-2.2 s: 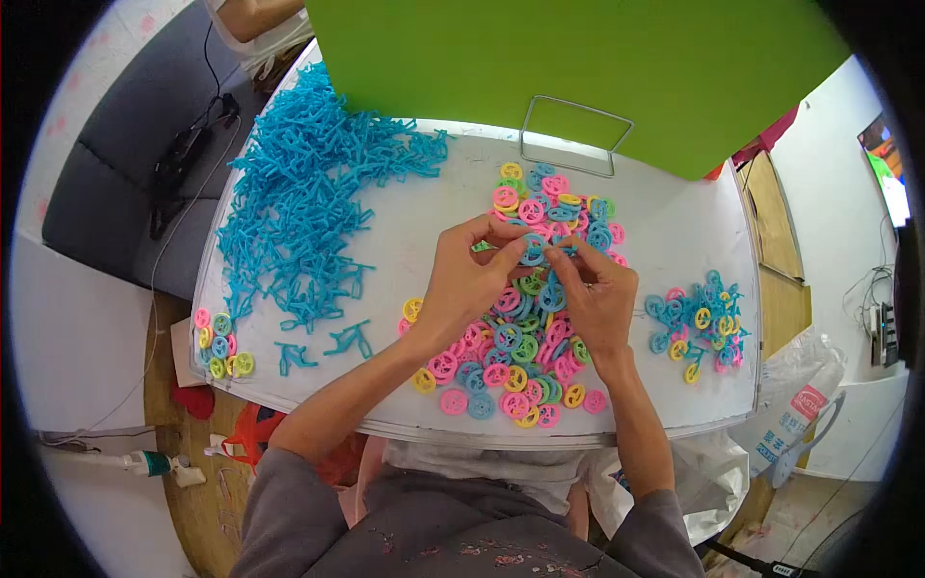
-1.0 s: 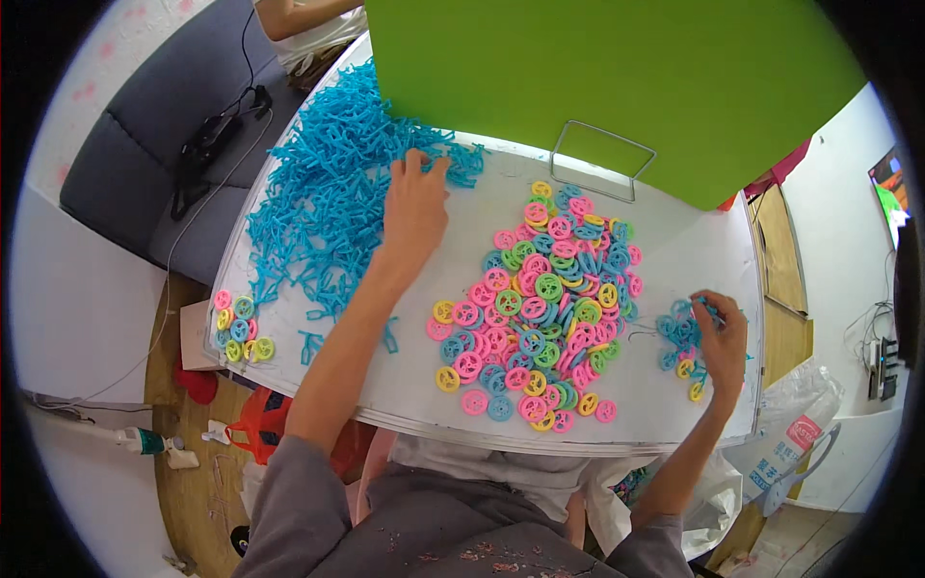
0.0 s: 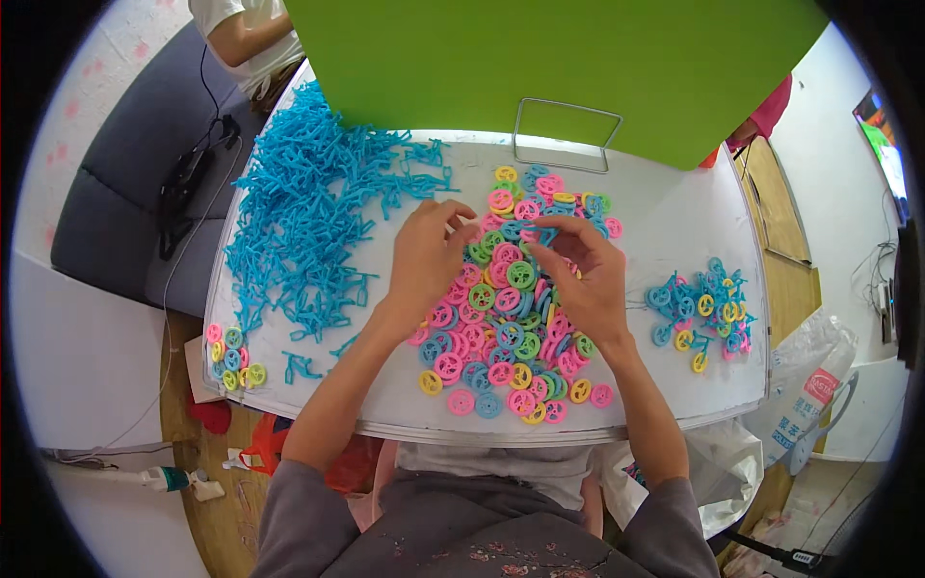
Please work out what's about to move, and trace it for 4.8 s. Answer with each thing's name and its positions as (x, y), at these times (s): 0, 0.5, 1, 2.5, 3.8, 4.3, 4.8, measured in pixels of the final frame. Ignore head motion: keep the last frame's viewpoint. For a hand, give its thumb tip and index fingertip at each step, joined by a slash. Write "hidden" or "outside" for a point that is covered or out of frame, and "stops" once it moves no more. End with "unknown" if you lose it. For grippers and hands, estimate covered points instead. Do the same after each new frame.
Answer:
blue plastic bike frame: (532, 231) (551, 251) (537, 266) (532, 272) (522, 265) (531, 256) (574, 250)
green plastic wheel: hidden (481, 238) (512, 256) (500, 262) (502, 265) (523, 275) hidden
left hand: (475, 223)/(468, 214) (482, 250)/(474, 235) (508, 249)/(514, 244) (498, 253)/(498, 252) (497, 249)/(509, 246) (505, 239)/(506, 232) (497, 246)/(495, 237)
right hand: (535, 253)/(538, 228) (557, 256)/(549, 239) (551, 268)/(533, 263) (549, 271)/(535, 261) (535, 270)/(523, 258) (546, 272)/(540, 247) (573, 255)/(564, 238)

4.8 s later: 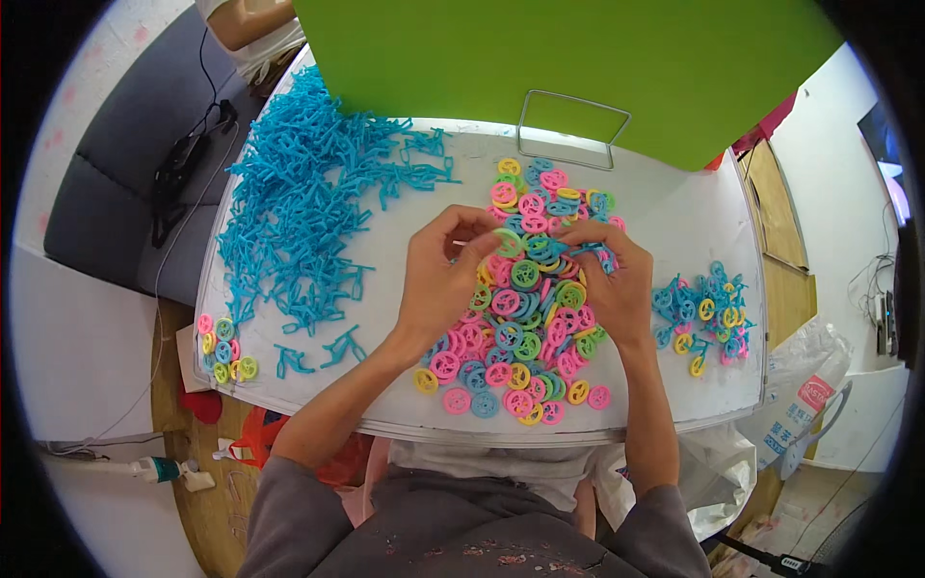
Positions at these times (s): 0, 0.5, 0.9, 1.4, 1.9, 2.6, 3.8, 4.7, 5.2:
blue plastic bike frame: (575, 249) (537, 265) (535, 263) (541, 256) (540, 261) (537, 254) (658, 301) stops
green plastic wheel: (506, 243) (504, 253) (505, 253) (517, 249) (517, 260) (514, 250) (636, 302) stops
blue plastic bike frame: hidden hidden hidden hidden hidden hidden (427, 195) (569, 212) (565, 238)
blue plastic bike frame: hidden hidden hidden hidden hidden hidden hidden (467, 252) (448, 247)
left hand: (497, 242)/(495, 233) (498, 244)/(498, 244) (498, 245)/(497, 248) (504, 240)/(508, 244) (508, 255)/(511, 255) (499, 247)/(511, 230) (423, 199)/(421, 187) (466, 236)/(464, 230) (447, 223)/(453, 211)
right hand: (576, 254)/(567, 236) (568, 269)/(542, 253) (551, 273)/(537, 253) (558, 265)/(551, 247) (547, 268)/(543, 253) (561, 267)/(551, 246) (693, 289)/(699, 269) (567, 222)/(563, 209) (548, 244)/(549, 221)

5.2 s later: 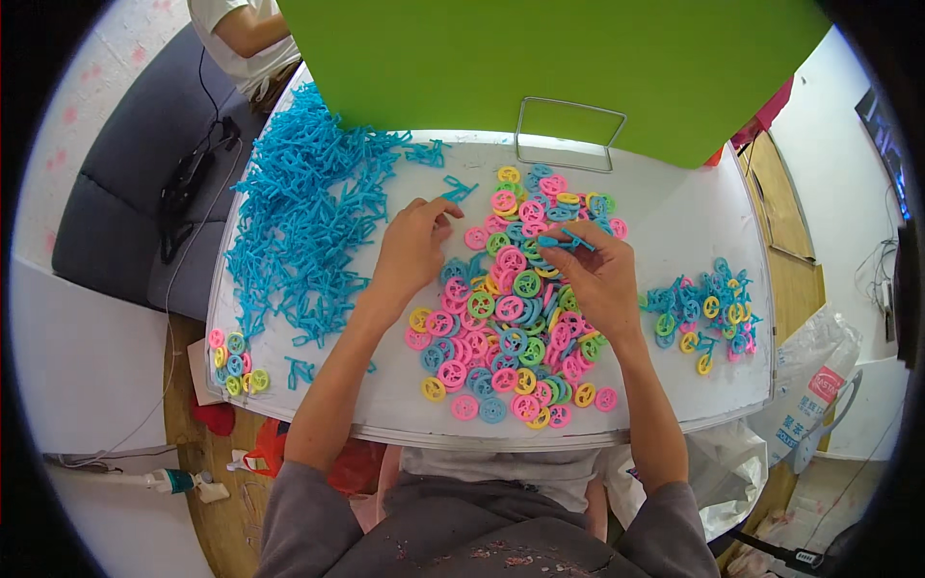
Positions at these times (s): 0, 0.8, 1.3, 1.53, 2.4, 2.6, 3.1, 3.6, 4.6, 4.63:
blue plastic bike frame: (564, 243) (550, 254) (542, 257) (536, 263) (538, 260) (541, 257) (542, 252) (531, 247) (556, 240) (557, 240)
blue plastic bike frame: (448, 257) (410, 250) stops
left hand: (448, 233)/(454, 221) (498, 245)/(504, 240) (495, 246)/(500, 242) (493, 250)/(497, 248) (490, 258)/(503, 255) (493, 262)/(508, 255) (493, 258)/(502, 254) (505, 256)/(507, 243) (487, 258)/(488, 238) (491, 261)/(493, 241)
right hand: (548, 250)/(547, 227) (542, 266)/(540, 251) (536, 271)/(537, 257) (536, 272)/(536, 260) (535, 273)/(538, 260) (533, 272)/(535, 261) (534, 261)/(534, 263) (537, 265)/(536, 241) (553, 249)/(548, 229) (552, 248)/(548, 230)

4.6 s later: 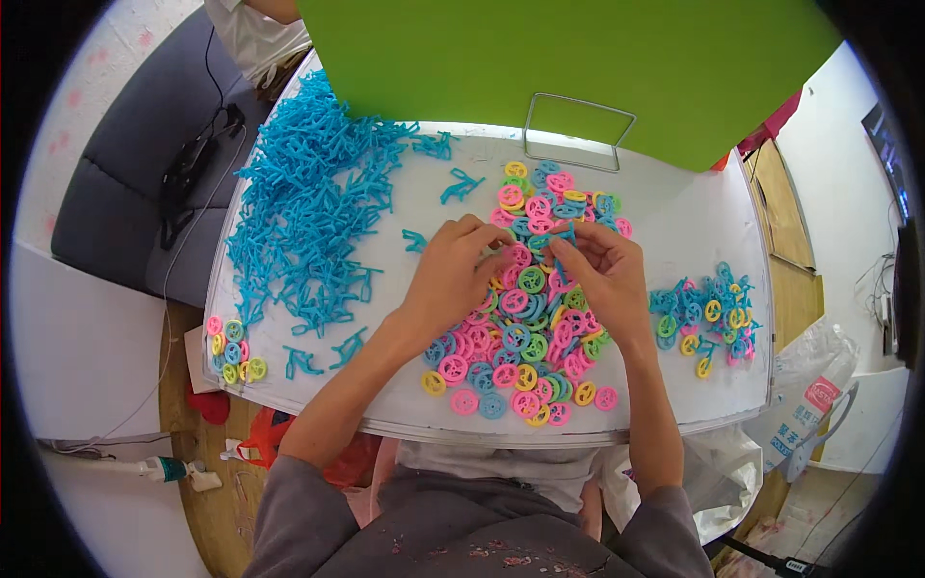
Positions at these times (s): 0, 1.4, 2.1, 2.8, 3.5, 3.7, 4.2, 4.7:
blue plastic bike frame: (564, 237) (535, 255) (533, 260) (527, 259) (529, 266) (528, 266) (542, 257) (541, 257)
right hand: (559, 245)/(555, 226) (532, 264)/(541, 248) (534, 262)/(540, 254) (531, 267)/(532, 248) (524, 271)/(530, 258) (523, 272)/(526, 260) (543, 263)/(536, 247) (537, 267)/(538, 248)

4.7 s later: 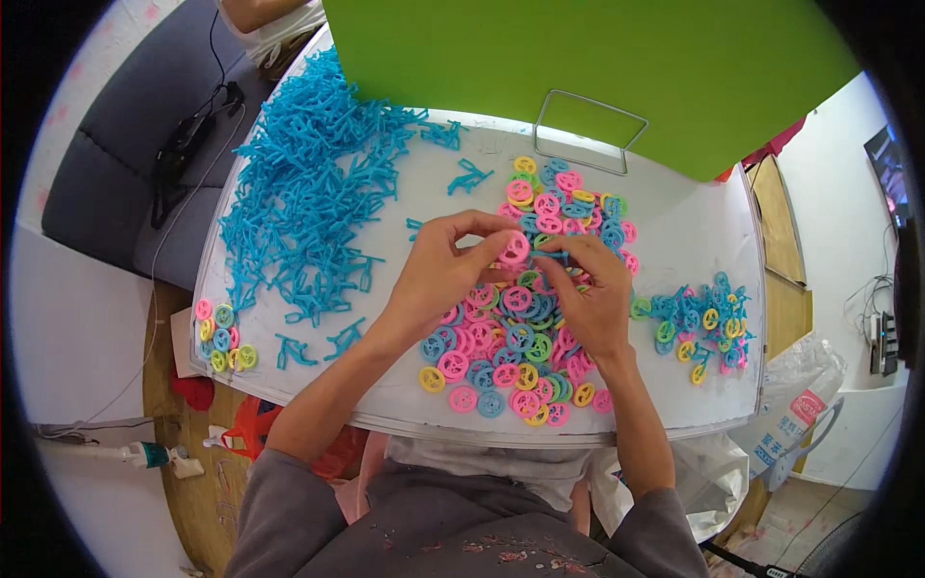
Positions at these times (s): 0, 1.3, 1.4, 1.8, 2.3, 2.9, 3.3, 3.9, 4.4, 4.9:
blue plastic bike frame: (549, 256) (561, 267) (559, 269) (556, 265) (545, 258) (546, 257) (544, 260) (546, 265) (524, 258) (525, 266)
pink plastic wheel: (513, 247) (522, 263) (519, 266) (524, 273) (516, 247) (521, 250) (515, 258) (519, 264) (507, 253) (505, 262)
left hand: (511, 235)/(517, 230) (516, 244)/(527, 246) (517, 246)/(527, 246) (525, 255)/(532, 251) (508, 237)/(514, 224) (515, 240)/(526, 231) (512, 248)/(525, 243) (514, 251)/(526, 248) (505, 236)/(513, 236) (509, 241)/(511, 246)
right hand: (544, 265)/(547, 246) (556, 264)/(561, 261) (555, 265)/(559, 263) (549, 263)/(553, 257) (558, 265)/(548, 246) (546, 261)/(551, 248) (538, 263)/(539, 256) (545, 268)/(548, 259) (536, 269)/(531, 244) (536, 278)/(533, 247)

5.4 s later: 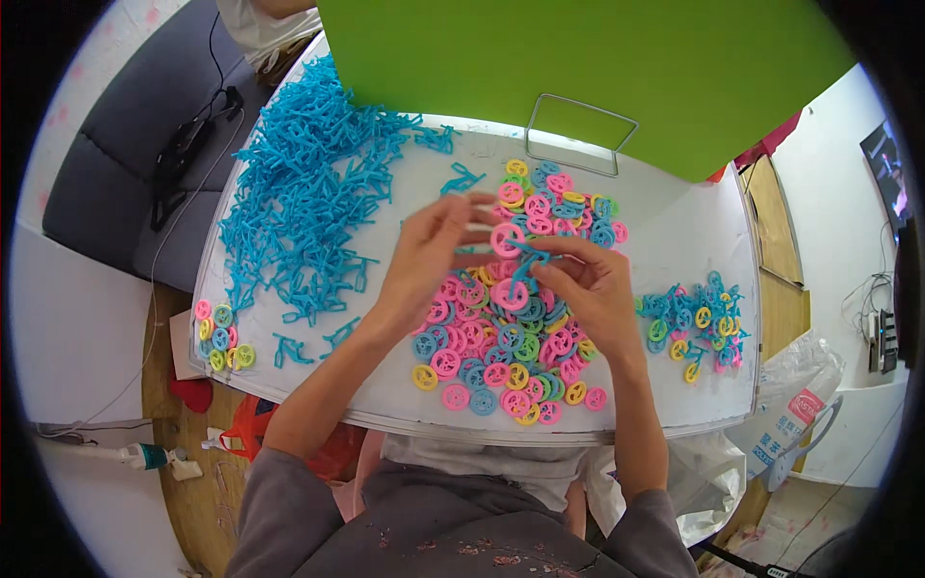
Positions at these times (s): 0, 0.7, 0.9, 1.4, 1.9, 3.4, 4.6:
blue plastic bike frame: (526, 262) (660, 295) (688, 302) stops
pink plastic wheel: (507, 240) (657, 302) (687, 316) stops
blue plastic bike frame: hidden (413, 196) (516, 260) (554, 248) (534, 271) (542, 258) (559, 243)
left hand: (479, 211)/(490, 208) (416, 208)/(405, 196) (495, 260)/(495, 256) (497, 260)/(500, 250) (499, 247)/(496, 251) (499, 255)/(512, 251) (502, 275)/(512, 261)
right hand: (543, 272)/(537, 241) (646, 260)/(655, 226) (526, 270)/(525, 231) (556, 256)/(554, 243) (539, 277)/(530, 262) (537, 265)/(537, 260) (556, 258)/(556, 238)

